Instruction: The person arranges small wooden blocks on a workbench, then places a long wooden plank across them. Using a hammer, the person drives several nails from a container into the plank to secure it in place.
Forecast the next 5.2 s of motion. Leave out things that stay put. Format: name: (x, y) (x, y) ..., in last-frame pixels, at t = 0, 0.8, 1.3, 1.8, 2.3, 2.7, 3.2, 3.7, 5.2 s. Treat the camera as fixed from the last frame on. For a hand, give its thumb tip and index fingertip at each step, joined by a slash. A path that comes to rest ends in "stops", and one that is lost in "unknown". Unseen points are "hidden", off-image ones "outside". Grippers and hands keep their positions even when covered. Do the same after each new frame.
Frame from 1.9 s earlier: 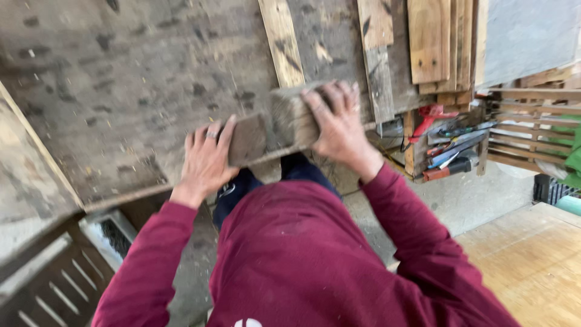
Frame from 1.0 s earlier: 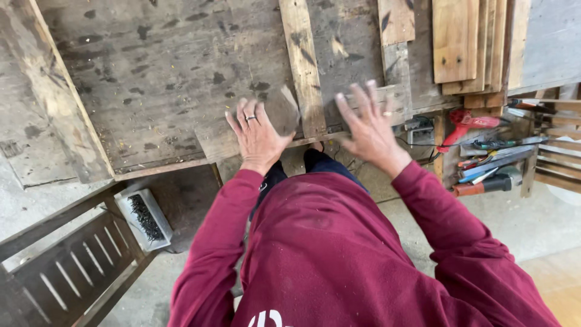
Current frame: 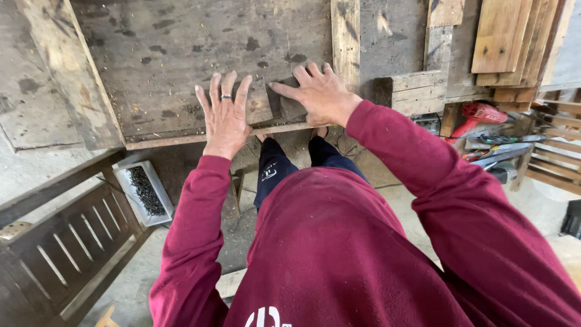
long grey-brown wooden block: (241, 105) (245, 112) (251, 114) (253, 114) (253, 115) (251, 115) (253, 118) (251, 112) (254, 108)
small brown wooden block: (292, 98) (311, 108) (319, 106) (310, 110) (301, 102) (298, 109) (302, 113) (303, 103) (304, 99)
left hand: (243, 126)/(248, 78) (251, 133)/(257, 81) (256, 141)/(231, 88) (256, 139)/(234, 91) (255, 143)/(236, 92) (254, 140)/(232, 91) (255, 141)/(231, 92) (290, 144)/(268, 74) (290, 128)/(285, 80)
right hand: (313, 121)/(274, 78) (314, 133)/(310, 78) (325, 125)/(317, 83) (318, 125)/(296, 91) (310, 127)/(307, 82) (314, 130)/(298, 88) (312, 130)/(301, 87) (310, 132)/(308, 79) (312, 122)/(302, 76)

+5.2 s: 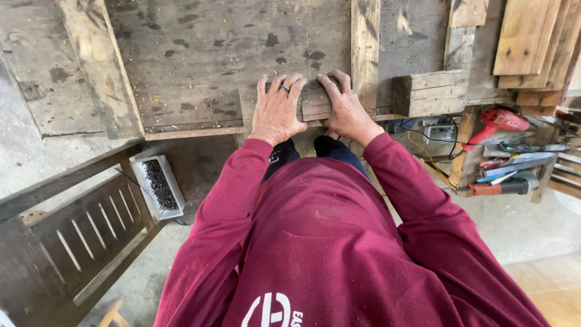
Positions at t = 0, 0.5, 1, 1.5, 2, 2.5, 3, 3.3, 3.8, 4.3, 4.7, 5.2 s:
long grey-brown wooden block: (271, 105) (271, 109) (274, 109) (274, 109) (274, 109) (273, 105) (274, 112) (271, 114) (274, 91) (274, 95) (259, 141) (267, 148)
small brown wooden block: (320, 100) (320, 102) (349, 94) (351, 93) (320, 94) (321, 101) (321, 108) (317, 109) (316, 80) (314, 83) (272, 71) (246, 81)
left hand: (304, 127)/(303, 80) (311, 139)/(298, 69) (351, 125)/(329, 59) (350, 120)/(320, 62) (309, 133)/(302, 55) (292, 132)/(292, 81) (292, 133)/(295, 79) (302, 135)/(300, 83) (298, 104)/(295, 63) (299, 105)/(296, 52) (244, 104)/(248, 75) (231, 115)/(255, 92)
right hand: (326, 123)/(319, 77) (324, 125)/(323, 77) (353, 120)/(347, 92) (366, 104)/(346, 102) (320, 125)/(324, 67) (325, 130)/(321, 87) (324, 129)/(320, 88) (322, 127)/(316, 87) (308, 92)/(312, 53) (314, 82)/(321, 47) (299, 131)/(322, 70) (262, 142)/(285, 77)

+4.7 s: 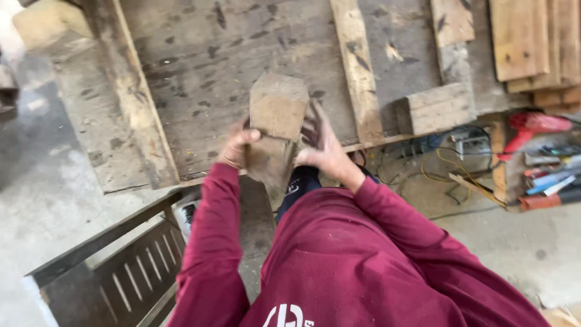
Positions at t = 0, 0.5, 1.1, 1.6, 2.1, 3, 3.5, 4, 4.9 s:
long grey-brown wooden block: (271, 165) (275, 169) (268, 126) (291, 135) (297, 136) (257, 149) (255, 156) stops
small brown wooden block: (278, 106) (255, 116) (317, 115) (345, 130) (349, 126) (352, 132) (362, 126) (354, 137) (349, 136)
left hand: (255, 135)/(259, 112) (245, 145)/(266, 125) (304, 144)/(294, 97) (339, 164)/(330, 106) (298, 149)/(306, 112) (272, 173)/(260, 124) (369, 161)/(366, 106) (361, 157)/(361, 114) (428, 162)/(426, 123)
right hand: (300, 151)/(317, 98) (269, 164)/(284, 108) (361, 122)/(374, 99) (341, 163)/(343, 119) (354, 150)/(337, 106) (355, 159)/(338, 111) (382, 174)/(378, 154) (411, 173)/(404, 164) (450, 156)/(456, 136)

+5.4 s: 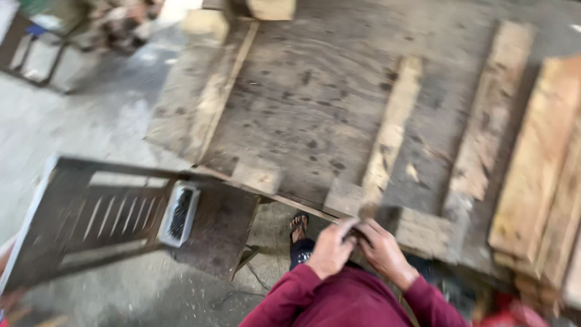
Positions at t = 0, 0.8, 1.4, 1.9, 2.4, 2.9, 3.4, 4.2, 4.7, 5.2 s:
long reddish-tan wooden plank: (537, 154) (568, 112) (528, 104) (531, 129) (393, 123) (341, 174) (358, 189) (406, 199) (406, 192) (371, 191)
left hand: (353, 236)/(357, 216) (480, 220)/(491, 196) (483, 222)/(487, 198) (503, 226)/(480, 179) (392, 175)/(380, 147) (332, 189)/(321, 172) (357, 213)/(350, 221) (435, 232)/(453, 193) (437, 231)/(455, 193) (439, 236)/(452, 192)
right hand: (360, 236)/(355, 224) (533, 202)/(555, 196) (470, 188)/(494, 177) (494, 214)/(516, 195) (359, 238)/(376, 205) (467, 225)/(457, 212) (456, 219)/(464, 213) (446, 233)/(468, 196) (446, 229)/(469, 195) (437, 232)/(461, 197)

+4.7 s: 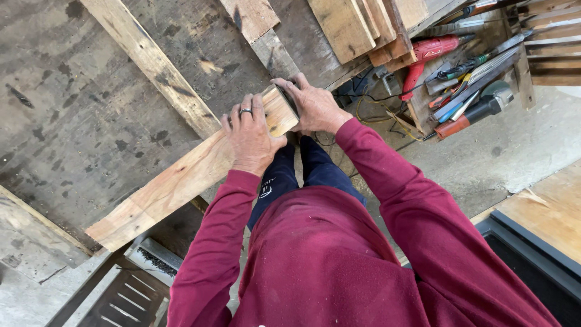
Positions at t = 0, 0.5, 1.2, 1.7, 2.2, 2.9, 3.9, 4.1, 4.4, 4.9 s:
small brown wooden block: (197, 164) (197, 164) (197, 164) (197, 164) (197, 164) (173, 161) (162, 189) (162, 189) hidden hidden
long reddish-tan wooden plank: (195, 171) (189, 180) (153, 188) (166, 189) (138, 188) (150, 149) (141, 161) (145, 165) (169, 186) (171, 177)
left hand: (282, 139)/(258, 95) (284, 147)/(253, 99) (83, 251)/(71, 254) (90, 244)/(83, 245) (63, 251)/(49, 247) (190, 178)/(144, 189) (124, 197)/(89, 165) (112, 196)/(90, 163) (153, 224)/(115, 205) (183, 191)/(147, 154)
right hand: (289, 128)/(275, 79) (287, 136)/(272, 87) (247, 133)/(247, 118) (247, 140)/(246, 129) (260, 136)/(260, 118) (266, 123)/(266, 111) (256, 130)/(255, 116) (258, 130)/(256, 117) (266, 124)/(267, 107) (267, 120)/(270, 101)

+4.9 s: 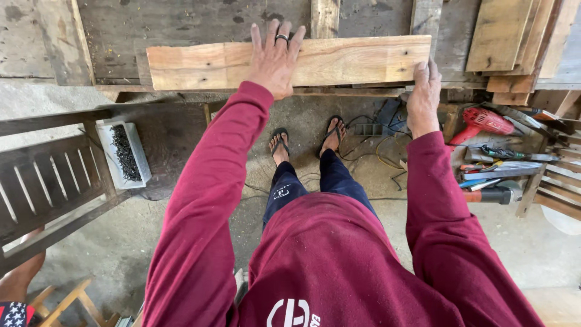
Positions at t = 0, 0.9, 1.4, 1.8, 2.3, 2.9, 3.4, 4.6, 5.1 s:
long reddish-tan wooden plank: (290, 64) (289, 70) (291, 74) (292, 71) (289, 72) (286, 70) (293, 61) (332, 47) (344, 22)
left hand: (285, 85)/(300, 22) (286, 92)/(270, 59) (298, 95)/(280, 85) (305, 83)/(278, 75) (281, 87)/(274, 66) (287, 96)/(276, 81) (381, 98)/(388, 38) (419, 79)/(434, 18) (459, 73)/(499, 13)
right hand: (426, 64)/(426, 55) (421, 62)/(421, 51) (422, 59)/(423, 50) (424, 57)/(425, 49) (424, 62)/(425, 53) (424, 60)/(425, 51) (436, 62)/(438, 53) (419, 78)/(451, 26) (466, 62)/(475, 46)

